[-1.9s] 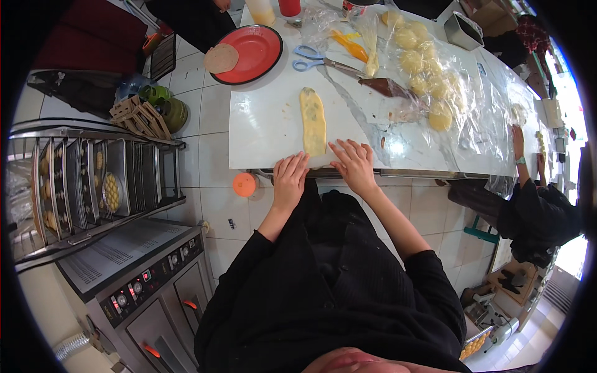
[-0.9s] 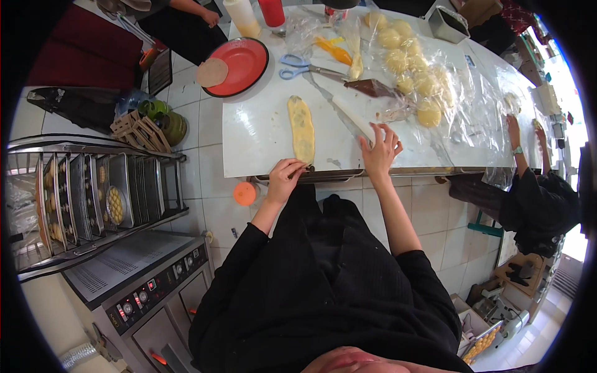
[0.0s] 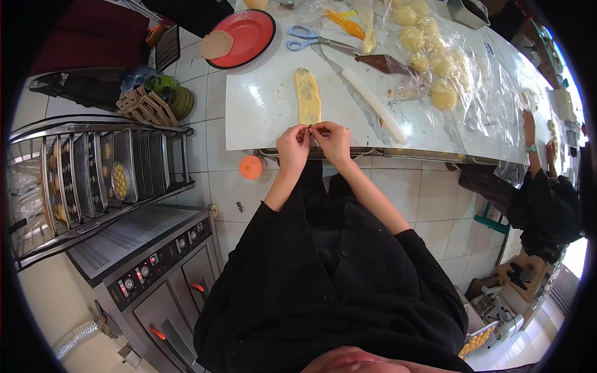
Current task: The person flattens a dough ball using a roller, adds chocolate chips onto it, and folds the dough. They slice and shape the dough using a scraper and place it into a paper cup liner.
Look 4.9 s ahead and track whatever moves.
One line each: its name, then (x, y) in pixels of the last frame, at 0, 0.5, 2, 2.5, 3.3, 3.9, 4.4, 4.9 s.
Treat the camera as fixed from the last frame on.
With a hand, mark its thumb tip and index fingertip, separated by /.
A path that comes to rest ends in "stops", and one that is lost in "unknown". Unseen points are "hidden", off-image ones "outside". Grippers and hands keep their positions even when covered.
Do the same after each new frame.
left hand: (307, 130)/(306, 125) (305, 132)/(305, 125) (306, 136)/(305, 132) (311, 134)/(310, 126) (319, 121)/(316, 118) (310, 120)/(310, 112) (309, 128)/(307, 116) (310, 132)/(309, 122)
right hand: (313, 127)/(314, 125) (311, 129)/(311, 124) (304, 139)/(311, 129) (306, 140)/(310, 133) (331, 130)/(334, 127) (319, 119)/(323, 113) (319, 124)/(318, 117) (321, 130)/(319, 119)

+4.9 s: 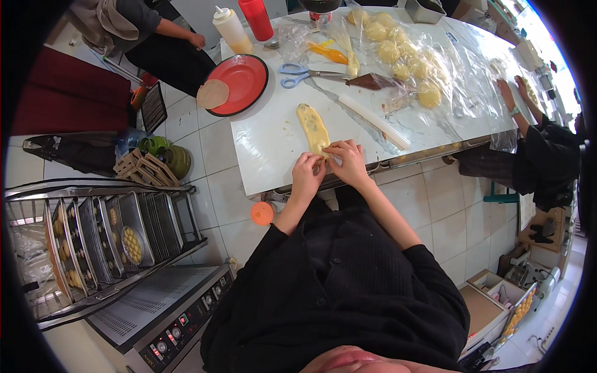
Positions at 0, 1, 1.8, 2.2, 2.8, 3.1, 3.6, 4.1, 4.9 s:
white rolling pin: (374, 122) (373, 117) (323, 131) (318, 129) (308, 100) (339, 99) (353, 114) (351, 116) (334, 116)
left hand: (321, 162)/(319, 152) (330, 185)/(328, 163) (302, 113)/(293, 96) (298, 118)/(288, 103) (288, 67)/(285, 61) (326, 161)/(320, 148) (322, 161)/(320, 156) (332, 175)/(326, 156) (321, 202)/(309, 182)
right hand: (331, 158)/(327, 148) (381, 127)/(388, 114) (326, 111)/(328, 90) (326, 125)/(333, 112) (309, 101)/(324, 98) (344, 101)/(357, 108) (333, 156)/(334, 148) (375, 138)/(378, 130) (427, 49)/(425, 54)

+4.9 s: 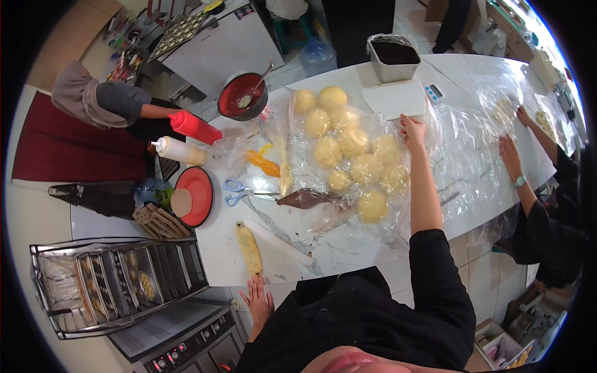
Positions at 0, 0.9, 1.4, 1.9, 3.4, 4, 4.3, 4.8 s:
yellow dough with chocolate chip filling: (249, 250) (249, 250) (249, 250) (249, 250) (260, 246) (263, 243) stops
white plastic dough scraper: (394, 99) (218, 249) (231, 257) (255, 260) (248, 265) (258, 263) (256, 255) (253, 257)
left hand: (269, 292)/(259, 277) (227, 257)/(228, 250) (213, 238)/(207, 232) (229, 248)/(209, 239) (271, 260)/(257, 229) (269, 252)/(256, 224) (266, 238)/(257, 218) unknown
right hand: (402, 112)/(400, 118) (244, 241)/(252, 224) (254, 250)/(261, 238) (281, 251)/(288, 242) (258, 260)/(259, 243) (264, 250)/(270, 234) (259, 246)/(267, 228) (258, 249)/(261, 239)

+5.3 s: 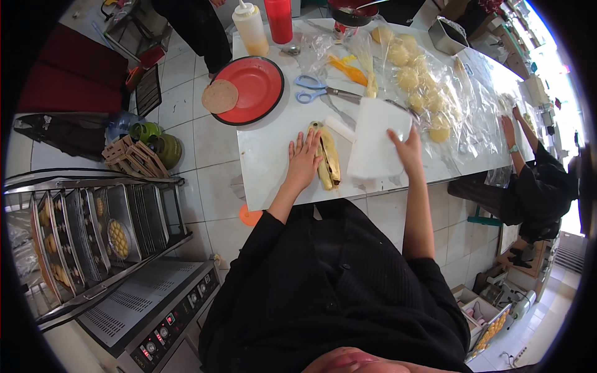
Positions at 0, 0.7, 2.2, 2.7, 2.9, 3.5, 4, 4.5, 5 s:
yellow dough with chocolate chip filling: (326, 156) (324, 152) (314, 143) (314, 138) (311, 134) (307, 149) (311, 146) (311, 143) (315, 151)
white plastic dough scraper: (379, 139) (381, 125) stops
left hand: (321, 155)/(317, 131) (318, 172)/(319, 164) (293, 142)/(293, 133) (288, 168)/(290, 159) (313, 176)/(314, 167) (293, 166)/(285, 149) (289, 162)/(287, 154) (315, 179)/(314, 173) (308, 173)/(304, 159)
right hand: (387, 128)/(395, 121) (336, 183)/(331, 169) (325, 176)/(329, 167) (348, 140)/(349, 134) (296, 150)/(296, 143) (309, 177)/(324, 151) (329, 160)/(330, 155) (308, 167)/(308, 158) (323, 178)/(329, 157)

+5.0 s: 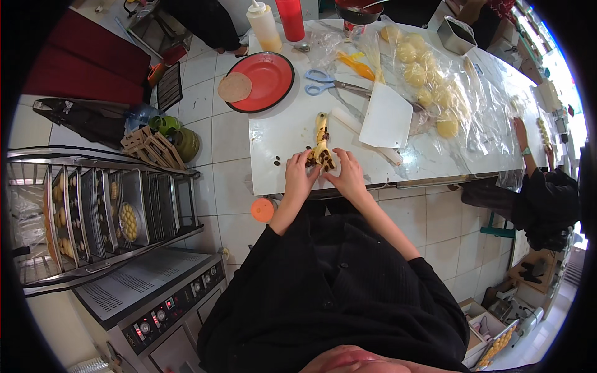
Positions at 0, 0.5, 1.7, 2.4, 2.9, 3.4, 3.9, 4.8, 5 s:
left hand: (315, 164)/(311, 150) (318, 162)/(317, 157) (310, 159)/(308, 154) (307, 160)/(308, 156) (307, 163)/(301, 144) (283, 160)/(282, 152) (294, 153)/(291, 150) (311, 160)/(312, 153) (308, 160)/(308, 153)
right hand: (329, 169)/(335, 149) (326, 154)/(329, 147) (319, 169)/(327, 148) (328, 159)/(329, 156) (317, 168)/(312, 161) (338, 166)/(338, 153) (331, 157)/(329, 153) (317, 167)/(322, 155) (321, 165)/(325, 152)

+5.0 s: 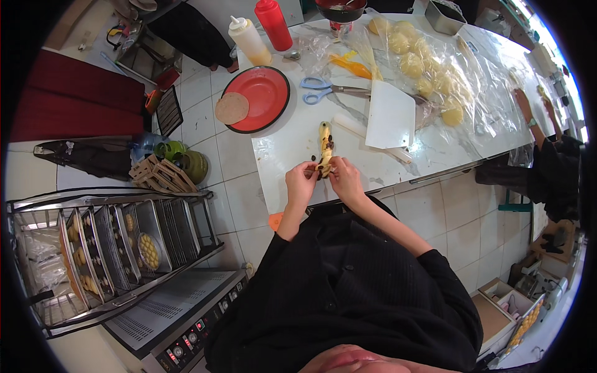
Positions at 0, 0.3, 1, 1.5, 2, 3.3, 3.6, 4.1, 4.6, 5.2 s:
yellow dough with chocolate chip filling: (326, 149) (324, 150) (327, 149) (329, 152) (327, 146) (321, 141) (322, 141) (326, 138) stops
left hand: (317, 170)/(316, 162) (318, 169)/(315, 163) (326, 170)/(323, 154) (323, 165)/(321, 154) (322, 156)/(320, 130) (325, 148)/(314, 131) (325, 147)/(316, 133) (328, 142)/(324, 124) (323, 142)/(317, 126) (320, 143)/(319, 134)
right hand: (331, 173)/(333, 159) (326, 175)/(325, 163) (332, 168)/(331, 157) (339, 163)/(337, 153) (339, 150)/(331, 141) (329, 136)/(330, 131) (333, 136)/(332, 132) (339, 130)/(340, 127) (331, 133)/(329, 126) (352, 151)/(342, 142)

